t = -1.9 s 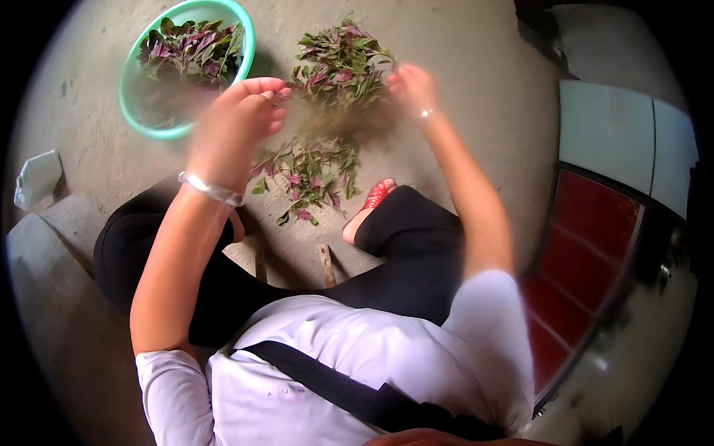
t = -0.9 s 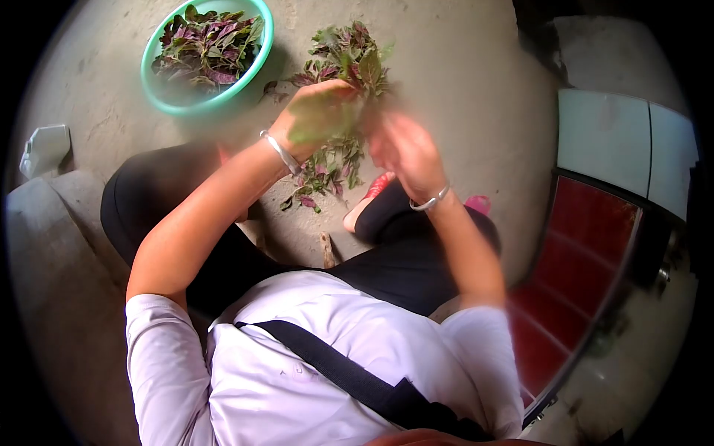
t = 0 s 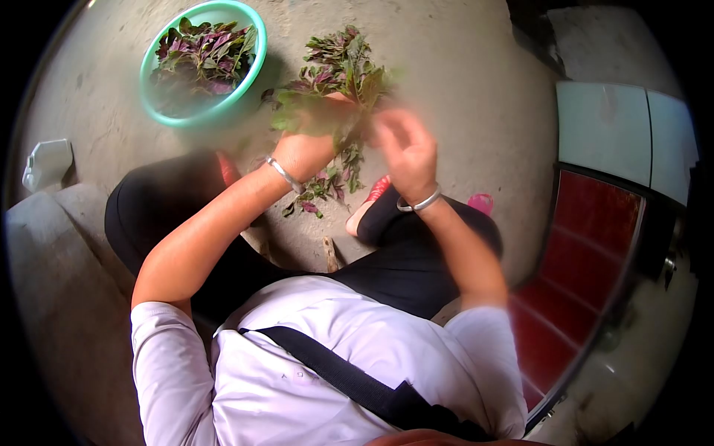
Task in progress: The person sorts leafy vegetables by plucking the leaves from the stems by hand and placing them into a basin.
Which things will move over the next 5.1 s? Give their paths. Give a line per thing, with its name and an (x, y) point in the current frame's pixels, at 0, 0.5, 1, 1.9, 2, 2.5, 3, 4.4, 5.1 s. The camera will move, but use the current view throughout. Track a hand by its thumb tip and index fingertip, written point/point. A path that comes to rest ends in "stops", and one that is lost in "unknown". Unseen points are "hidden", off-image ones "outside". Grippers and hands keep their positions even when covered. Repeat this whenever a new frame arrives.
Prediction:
leafy amaranth stem: (350, 103) (357, 113) (357, 110) (349, 108) (351, 111) (369, 114) (378, 108) (387, 124) (381, 128)
left hand: (341, 136)/(357, 113) (358, 131)/(363, 122) (352, 145)/(364, 128) (362, 136)/(361, 119) (368, 141)/(369, 121) (366, 139)/(375, 122) (359, 125)/(364, 123) (350, 151)/(366, 133) (357, 104)/(366, 122)
right hand: (377, 124)/(378, 124) (380, 123)/(383, 120) (392, 121)/(394, 113) (396, 129)/(396, 126) (393, 129)/(395, 115) (391, 127)/(398, 130) (392, 126)/(399, 126) (409, 120)/(397, 117) (407, 118)/(397, 120)

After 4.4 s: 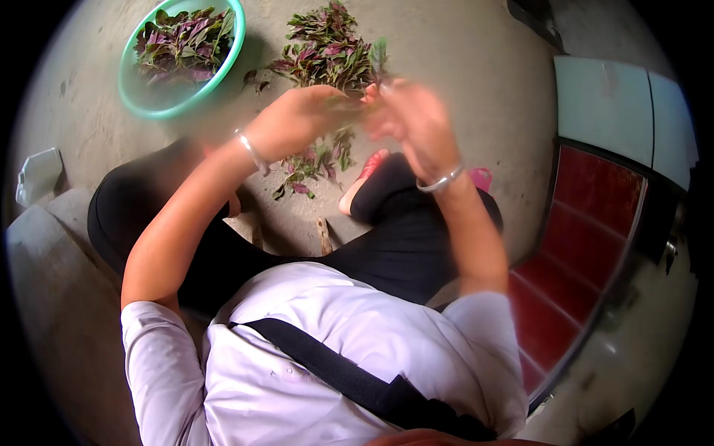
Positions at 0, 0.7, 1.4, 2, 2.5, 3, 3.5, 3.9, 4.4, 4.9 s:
leafy amaranth stem: (368, 96) (361, 100) (358, 103) (362, 91) (350, 91) (334, 86) hidden hidden hidden hidden
left hand: (329, 127)/(347, 107) (330, 75)/(343, 94) (351, 128)/(355, 118) (346, 120)/(345, 116) (336, 110)/(334, 107) (314, 100)/(318, 100) (211, 34)/(207, 32) (237, 43)/(246, 37) (244, 43)/(254, 39) (324, 99)/(333, 90)
right hand: (391, 89)/(378, 87) (390, 88)/(380, 91) (370, 103)/(370, 97) (378, 105)/(374, 83) (391, 97)/(388, 87) (409, 75)/(404, 72) (337, 172)/(330, 163) (337, 80)/(339, 91) (347, 80)/(350, 88) (348, 124)/(355, 130)

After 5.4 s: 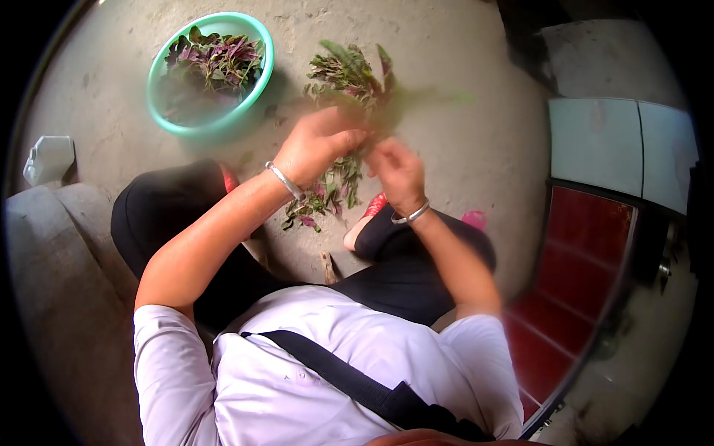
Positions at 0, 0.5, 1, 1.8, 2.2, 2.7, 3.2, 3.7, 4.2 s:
amaranth stem with large green and purple leaves: (373, 100) (374, 101) (381, 102) (377, 114) (373, 113) (384, 121) (385, 143) (395, 136) (371, 112)
left hand: (360, 135)/(364, 125) (353, 126)/(353, 130) (352, 150)/(352, 128) (367, 152)/(366, 150) (365, 151)/(366, 147) (367, 152)/(365, 142) (352, 155)/(369, 141) (351, 133)/(357, 124) (351, 139)/(357, 130)
right hand: (366, 153)/(370, 153) (370, 155)/(372, 154) (371, 156)/(374, 161) (415, 125)/(408, 117) (423, 130)/(415, 126) (421, 141)/(413, 130) (403, 149)/(403, 136) (424, 149)/(435, 143) (418, 139)/(414, 130)

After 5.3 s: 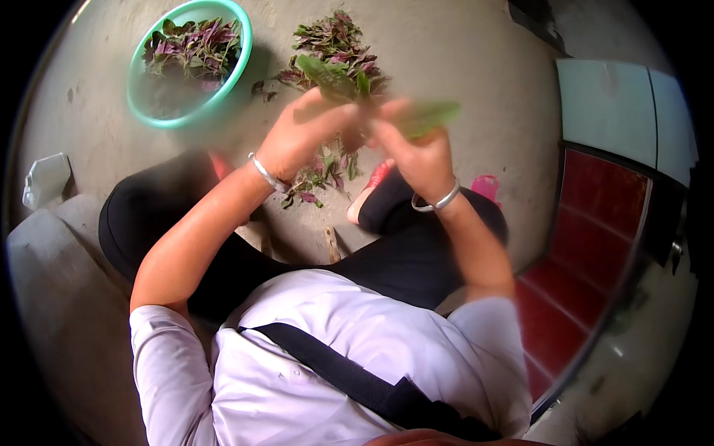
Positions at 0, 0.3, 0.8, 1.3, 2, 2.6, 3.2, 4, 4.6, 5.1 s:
amaranth stem with large green and purple leaves: (361, 98) (352, 95) (354, 98) (358, 97) (364, 99) (369, 89) (329, 85) hidden hidden hidden
left hand: (351, 109)/(357, 104) (343, 108)/(357, 103) (339, 114)/(353, 103) (341, 117)/(355, 102) (355, 141)/(357, 129) (354, 136)/(352, 137) (333, 106)/(331, 114) (197, 46)/(199, 45) (167, 69)/(170, 35) (179, 86)/(198, 53)
right hand: (377, 123)/(377, 118) (385, 114)/(378, 111) (392, 114)/(383, 112) (393, 113)/(382, 112) (407, 98)/(391, 98) (373, 106)/(372, 108) (364, 112)/(367, 110) (360, 131)/(358, 127) (355, 146)/(356, 133) (342, 124)/(343, 111)

